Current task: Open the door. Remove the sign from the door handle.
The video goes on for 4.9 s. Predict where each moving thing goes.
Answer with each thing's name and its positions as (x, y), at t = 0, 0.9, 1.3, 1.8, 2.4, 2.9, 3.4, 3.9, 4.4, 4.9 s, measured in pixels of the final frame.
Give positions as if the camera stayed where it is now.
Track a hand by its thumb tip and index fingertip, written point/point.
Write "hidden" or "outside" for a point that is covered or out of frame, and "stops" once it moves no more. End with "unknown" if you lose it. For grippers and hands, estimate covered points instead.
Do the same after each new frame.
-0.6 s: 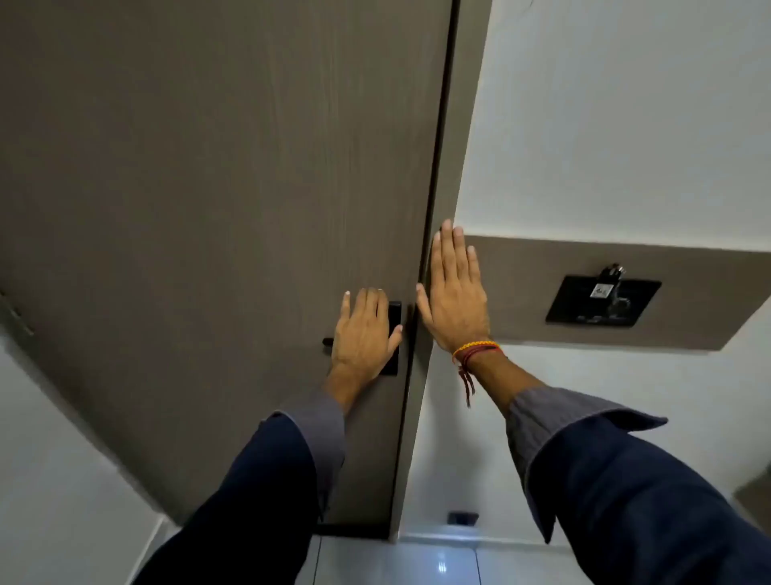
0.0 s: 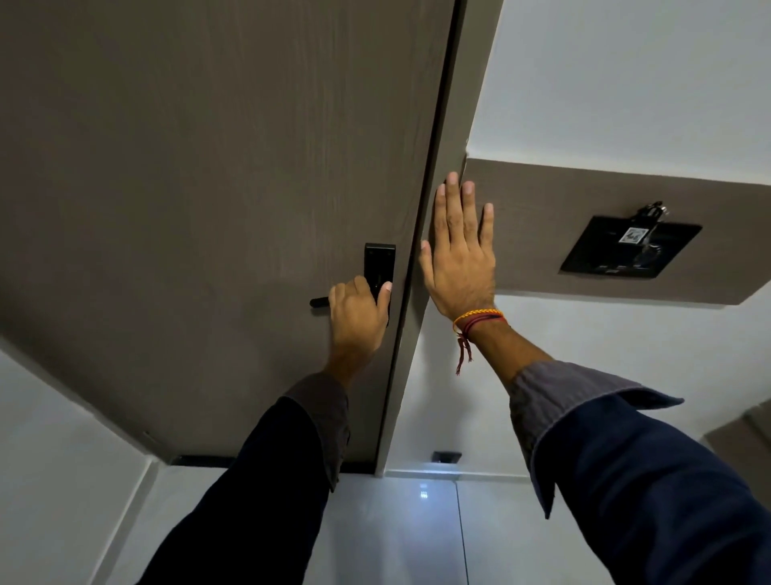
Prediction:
brown wooden door with black lever handle: (241, 211) (234, 217) (227, 230) (228, 238) (198, 291) (169, 378) (119, 464) (100, 485) (141, 466) (141, 466)
white do-not-disturb hanger sign: hidden hidden hidden outside outside outside outside outside outside (570, 582)
left hand: (386, 285)/(366, 296) (370, 284)/(372, 308) (378, 304)/(361, 318) (369, 344)/(351, 348) (345, 432)/(299, 417) (291, 533)/(231, 504) outside outside outside (402, 554)/(384, 494)
right hand: (431, 237)/(453, 185) (438, 250)/(450, 195) (437, 248)/(450, 194) (453, 262)/(467, 202) (449, 270)/(470, 206) (453, 275)/(472, 207) (453, 280)/(470, 214) (300, 447)/(289, 386) (279, 417)/(271, 416) (311, 362)/(331, 376)

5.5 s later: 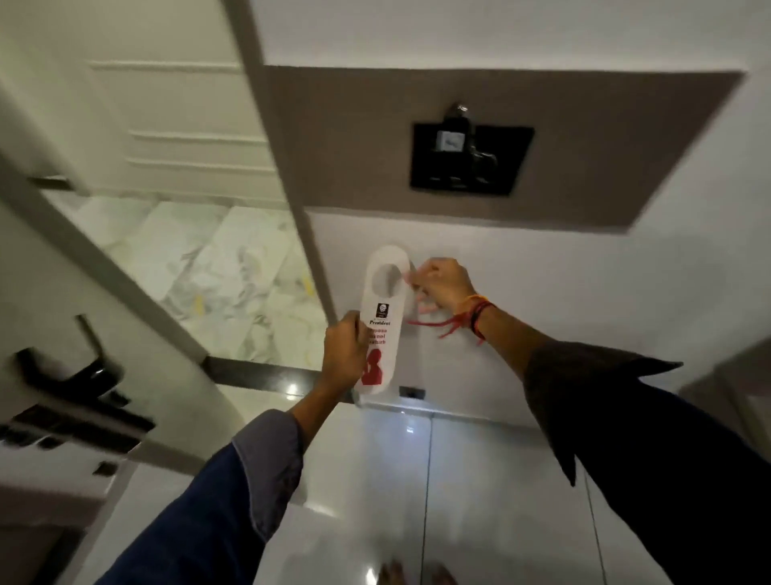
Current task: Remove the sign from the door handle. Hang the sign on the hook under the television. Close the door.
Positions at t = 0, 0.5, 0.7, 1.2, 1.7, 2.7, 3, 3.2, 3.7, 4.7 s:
brown wooden door with black lever handle: (78, 332) (78, 332) (78, 332) (78, 332) (78, 332) (78, 332) outside outside outside (100, 131)
white do-not-disturb hanger sign: (382, 320) (703, 397) outside outside outside hidden hidden hidden hidden hidden
left hand: (364, 323)/(367, 327) (669, 387)/(668, 392) outside outside outside (183, 412)/(149, 395) (22, 450)/outside (34, 426)/(1, 395) (98, 377)/(68, 348) (261, 227)/(236, 228)
right hand: (403, 276)/(416, 282) (704, 422)/(697, 417) outside outside outside (224, 386)/(197, 338) outside outside outside (231, 105)/(201, 60)

